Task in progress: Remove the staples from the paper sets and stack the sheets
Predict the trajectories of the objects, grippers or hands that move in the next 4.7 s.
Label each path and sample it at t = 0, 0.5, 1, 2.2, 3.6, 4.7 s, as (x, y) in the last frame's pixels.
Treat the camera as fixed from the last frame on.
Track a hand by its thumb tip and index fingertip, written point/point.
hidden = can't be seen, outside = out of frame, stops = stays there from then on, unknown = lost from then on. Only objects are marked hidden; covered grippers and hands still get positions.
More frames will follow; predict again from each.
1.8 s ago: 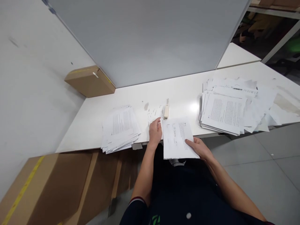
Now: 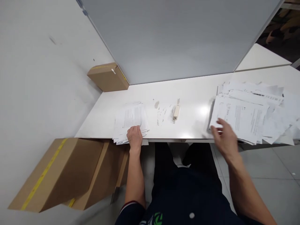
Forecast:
paper set with dense printed text: (132, 117) (143, 119) (149, 117) (175, 137) (173, 117) (176, 128)
left hand: (139, 128)/(140, 128) (144, 129)/(143, 129) (149, 133)/(150, 135) (158, 147)/(161, 141) (161, 122)/(160, 117) (166, 129)/(168, 127)
right hand: (213, 127)/(217, 118) (170, 136)/(168, 132) (168, 127)/(164, 133) (188, 140)/(182, 141) (183, 123)/(181, 118) (196, 127)/(190, 129)

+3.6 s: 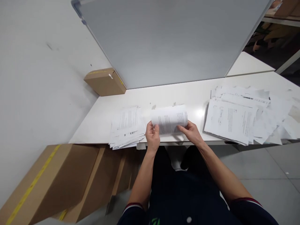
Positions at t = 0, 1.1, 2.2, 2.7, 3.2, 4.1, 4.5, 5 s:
paper set with dense printed text: (169, 120) (172, 131) (183, 142) (184, 140) (228, 118) (237, 113) stops
left hand: (158, 125)/(157, 120) (163, 132)/(164, 130) (166, 124)/(170, 117) (165, 125)/(171, 119) (164, 125)/(167, 118) (157, 132)/(158, 127) (138, 131)/(133, 127) (135, 131)/(136, 132)
right hand: (179, 126)/(177, 121) (192, 130)/(185, 132) (189, 144)/(186, 142) (191, 142)/(187, 139) (237, 121)/(243, 119) (220, 127)/(223, 116) (184, 142)/(180, 133) (170, 150)/(165, 146)

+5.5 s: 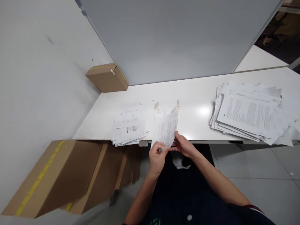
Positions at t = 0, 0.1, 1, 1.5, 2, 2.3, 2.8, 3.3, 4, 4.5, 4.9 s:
paper set with faint print: (165, 128) (167, 130) (165, 136) (165, 139) (168, 136) (174, 119) (179, 119) (173, 118) (179, 126) (189, 143) (194, 137)
left hand: (166, 146)/(164, 149) (160, 144)/(160, 145) (145, 147)/(147, 144) (149, 150)/(153, 148) (156, 141)/(155, 139) (162, 126)/(159, 121) (163, 122)/(164, 122) (157, 120)/(156, 117) (164, 125)/(165, 123) (169, 122)/(170, 114) (170, 123)/(172, 115)
right hand: (175, 131)/(167, 135) (176, 132)/(167, 135) (176, 143)/(173, 140) (174, 145)/(171, 143) (180, 142)/(177, 137) (186, 126)/(184, 123) (189, 122)/(187, 118) (189, 121)/(186, 120) (197, 127)/(198, 130) (198, 143)/(194, 141) (203, 138)/(199, 137)

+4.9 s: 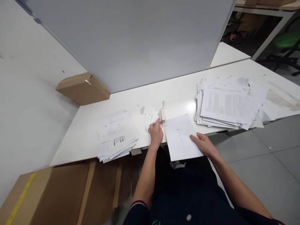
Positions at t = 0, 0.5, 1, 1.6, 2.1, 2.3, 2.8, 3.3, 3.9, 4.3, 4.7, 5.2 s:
paper set with faint print: (182, 137) (181, 136) (181, 136) (223, 104) (223, 107) stops
paper set with faint print: (115, 127) (115, 127) (115, 127) (115, 127) (115, 127) (115, 127) (118, 125) (147, 130) (148, 136) (157, 140) (162, 154) (154, 128)
left hand: (159, 126)/(160, 118) (159, 128)/(163, 118) (160, 128)/(164, 119) (158, 126)/(157, 118) (129, 138)/(126, 134) (124, 136)/(117, 132) (114, 134)/(118, 136) (147, 138)/(147, 142) (122, 150)/(126, 143) (147, 155)/(148, 154) (154, 152)/(155, 149) (140, 134)/(139, 129)
right hand: (190, 136)/(188, 136) (188, 135)/(186, 135) (189, 135)/(187, 135) (234, 108)/(232, 110) (213, 119)/(213, 115) (177, 137)/(174, 134) (169, 145)/(165, 143) (163, 132)/(157, 138) (166, 145)/(164, 143) (165, 149)/(164, 150) (170, 150)/(167, 147) (170, 127)/(165, 123)

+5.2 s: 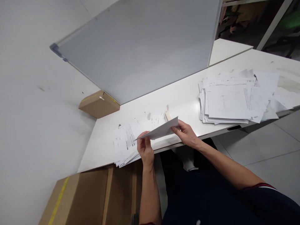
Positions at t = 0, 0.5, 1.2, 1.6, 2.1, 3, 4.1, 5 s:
paper set with faint print: (159, 130) (160, 129) (171, 132) (185, 141) (191, 139) (195, 132) (225, 103) (225, 103)
printed paper set with dark bars: (128, 138) (128, 138) (128, 138) (128, 138) (128, 138) (128, 138) (128, 138) (141, 133)
left hand: (147, 137)/(146, 133) (151, 134)/(151, 130) (161, 136)/(161, 133) (162, 133)/(161, 131) (167, 127)/(166, 122) (166, 129)/(167, 119) (143, 142)/(140, 139) (135, 140)/(137, 145)
right hand: (173, 128)/(169, 125) (174, 127)/(170, 126) (184, 126)/(180, 128) (190, 135)/(192, 138) (196, 134)/(193, 133) (201, 129)/(198, 128) (178, 136)/(175, 135) (168, 140)/(167, 141)

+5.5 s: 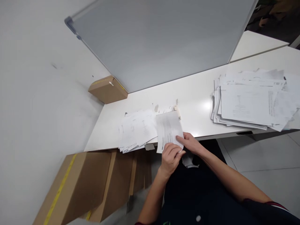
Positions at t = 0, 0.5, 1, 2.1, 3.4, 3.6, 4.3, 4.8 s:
printed paper set with dark bars: (169, 131) (190, 133) (188, 134) (177, 121) (171, 119) (173, 117) (180, 125) (179, 125)
white paper sheet: (139, 128) (139, 128) (145, 123) (179, 113) hidden hidden hidden hidden
left hand: (181, 152)/(182, 150) (155, 136)/(153, 133) (148, 133)/(148, 134) (164, 124)/(160, 119) (159, 123)/(160, 122) (161, 123)/(161, 123) (173, 129)/(175, 127) (170, 127)/(171, 126)
right hand: (176, 136)/(176, 140) (199, 136)/(196, 137) (196, 136)/(192, 134) (192, 126)/(188, 121) (187, 124)/(182, 120) (187, 124)/(183, 121) (202, 118)/(196, 121) (192, 118)/(196, 121)

